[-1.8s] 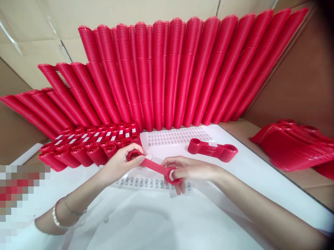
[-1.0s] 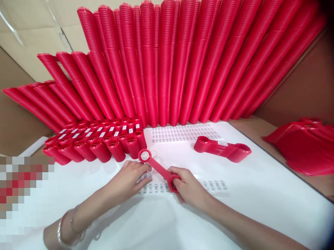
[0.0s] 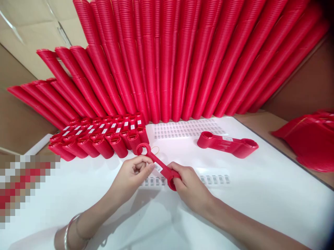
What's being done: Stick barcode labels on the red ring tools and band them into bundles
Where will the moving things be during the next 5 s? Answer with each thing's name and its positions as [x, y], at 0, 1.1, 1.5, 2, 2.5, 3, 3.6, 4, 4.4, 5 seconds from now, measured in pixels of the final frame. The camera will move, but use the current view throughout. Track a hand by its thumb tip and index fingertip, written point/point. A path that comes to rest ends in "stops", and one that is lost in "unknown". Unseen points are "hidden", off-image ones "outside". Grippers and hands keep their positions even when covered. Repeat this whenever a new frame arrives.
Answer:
handful of red ring tools: [159, 165] [159, 171] [162, 171] [162, 175] [162, 174] [161, 176] [162, 176] [158, 176] [159, 173] [161, 174]
barcode label: [158, 167] [158, 170] [159, 180] [159, 186] [157, 183] [156, 185] [156, 184] [154, 185] [157, 180] hidden
barcode label: hidden hidden hidden hidden hidden [159, 168] [159, 168] [158, 169] [158, 169] [159, 184]
left hand: [156, 164]/[154, 170] [143, 154]/[142, 146] [142, 163]/[138, 171] [145, 169]/[145, 173] [150, 167]/[149, 175] [154, 165]/[153, 171] [154, 167]/[154, 174] [148, 155]/[143, 148] [137, 159]/[141, 156] [142, 165]/[144, 168]
right hand: [176, 180]/[169, 182] [177, 185]/[169, 187] [181, 180]/[167, 177] [180, 182]/[169, 180] [179, 182]/[170, 182] [180, 184]/[166, 181] [178, 184]/[167, 183] [177, 186]/[164, 185] [181, 183]/[165, 178] [181, 180]/[170, 180]

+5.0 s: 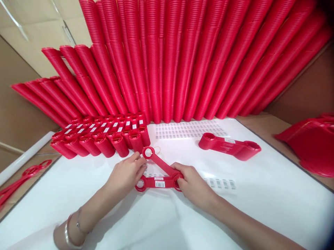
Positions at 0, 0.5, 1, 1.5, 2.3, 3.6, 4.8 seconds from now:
barcode label: hidden [157, 168] [160, 169] [159, 170] [158, 173] [156, 186] [157, 185]
left hand: [143, 165]/[145, 168] [153, 163]/[151, 169] [158, 165]/[156, 171] [158, 167]/[156, 171] [140, 161]/[142, 161] [158, 166]/[156, 172] [144, 152]/[144, 148]
right hand: [182, 181]/[171, 180] [181, 184]/[169, 181] [181, 186]/[169, 182] [180, 189]/[166, 185] [181, 185]/[162, 176] [179, 186]/[159, 178] [181, 188]/[161, 182]

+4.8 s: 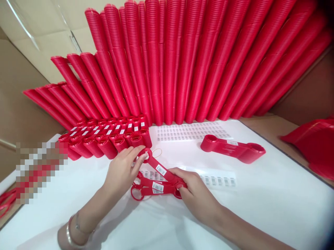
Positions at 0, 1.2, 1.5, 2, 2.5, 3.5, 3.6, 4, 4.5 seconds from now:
barcode label: [161, 169] [157, 188] [155, 188] [155, 193] [155, 192] hidden hidden hidden hidden
barcode label: hidden hidden [150, 168] [158, 172] [159, 171] [153, 187] [153, 186] [154, 183] [151, 190]
left hand: [145, 154]/[146, 150] [137, 163]/[135, 169] [147, 162]/[144, 169] [157, 168]/[154, 175] [158, 166]/[155, 167] [137, 164]/[141, 161] [135, 164]/[137, 159] [133, 162]/[130, 168] [153, 164]/[151, 171]
right hand: [182, 190]/[162, 184] [179, 185]/[157, 170] [178, 188]/[156, 176] [181, 194]/[165, 189] [180, 193]/[163, 188] [175, 187]/[153, 174] [174, 187]/[154, 177] [176, 184]/[153, 170] [175, 191]/[155, 181]

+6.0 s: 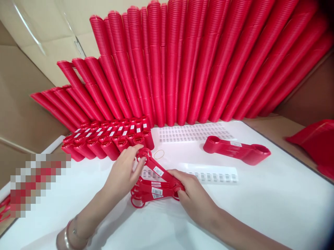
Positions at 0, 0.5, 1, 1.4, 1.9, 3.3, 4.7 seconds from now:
handful of red ring tools: [158, 183] [158, 185] [157, 182] [152, 181] [149, 179] [151, 185] [170, 204]
barcode label: [159, 171] [156, 187] [156, 186] hidden hidden hidden hidden
left hand: [143, 157]/[144, 148] [153, 162]/[144, 148] [138, 160]/[142, 156] [135, 166]/[129, 178] [130, 165]/[127, 171] [149, 165]/[148, 170] [153, 223]/[166, 216]
right hand: [181, 193]/[159, 180] [180, 193]/[159, 184] [179, 190]/[159, 178] [174, 185]/[155, 175] [170, 182]/[156, 181] [173, 190]/[152, 179] [196, 200]/[184, 197]

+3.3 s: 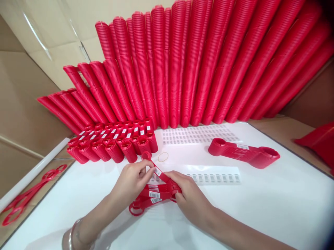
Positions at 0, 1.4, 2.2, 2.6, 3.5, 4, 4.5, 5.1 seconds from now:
handful of red ring tools: [157, 189] [176, 208] [198, 180] [245, 136] hidden hidden hidden hidden
stack of labelled red ring tools: [243, 153] [243, 153] [243, 153] [243, 153] [192, 140] [188, 143] stops
rubber band: [163, 157] [163, 157] [163, 157] [163, 157] [163, 157] [161, 158] [207, 116] [209, 139]
left hand: [154, 168]/[153, 173] [160, 229]/[173, 222] [210, 183]/[203, 190] [230, 144]/[229, 140] [178, 145]/[181, 142] [175, 144]/[181, 140] [178, 138]/[182, 138] [179, 139]/[183, 138]
right hand: [179, 194]/[157, 183] [203, 204]/[191, 201] [218, 184]/[210, 181] [256, 144]/[260, 147] [183, 155]/[175, 156] [167, 159]/[164, 164] [210, 111]/[209, 107] [206, 148]/[210, 138]

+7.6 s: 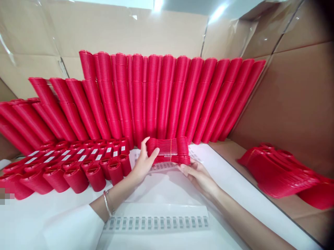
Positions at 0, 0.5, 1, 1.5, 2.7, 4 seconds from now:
stack of labelled red ring tools: [168, 151] [167, 151] [167, 152] [170, 155] [161, 142] [161, 142]
left hand: [157, 148]/[150, 138] [154, 148]/[147, 137] [158, 150]/[158, 139] [164, 155]/[171, 147] [152, 144]/[154, 139] [150, 147]/[157, 146]
right hand: [182, 165]/[178, 157] [181, 167]/[177, 155] [179, 145]/[178, 148] [177, 153]/[178, 155] [177, 138]/[178, 141] [178, 132]/[180, 136]

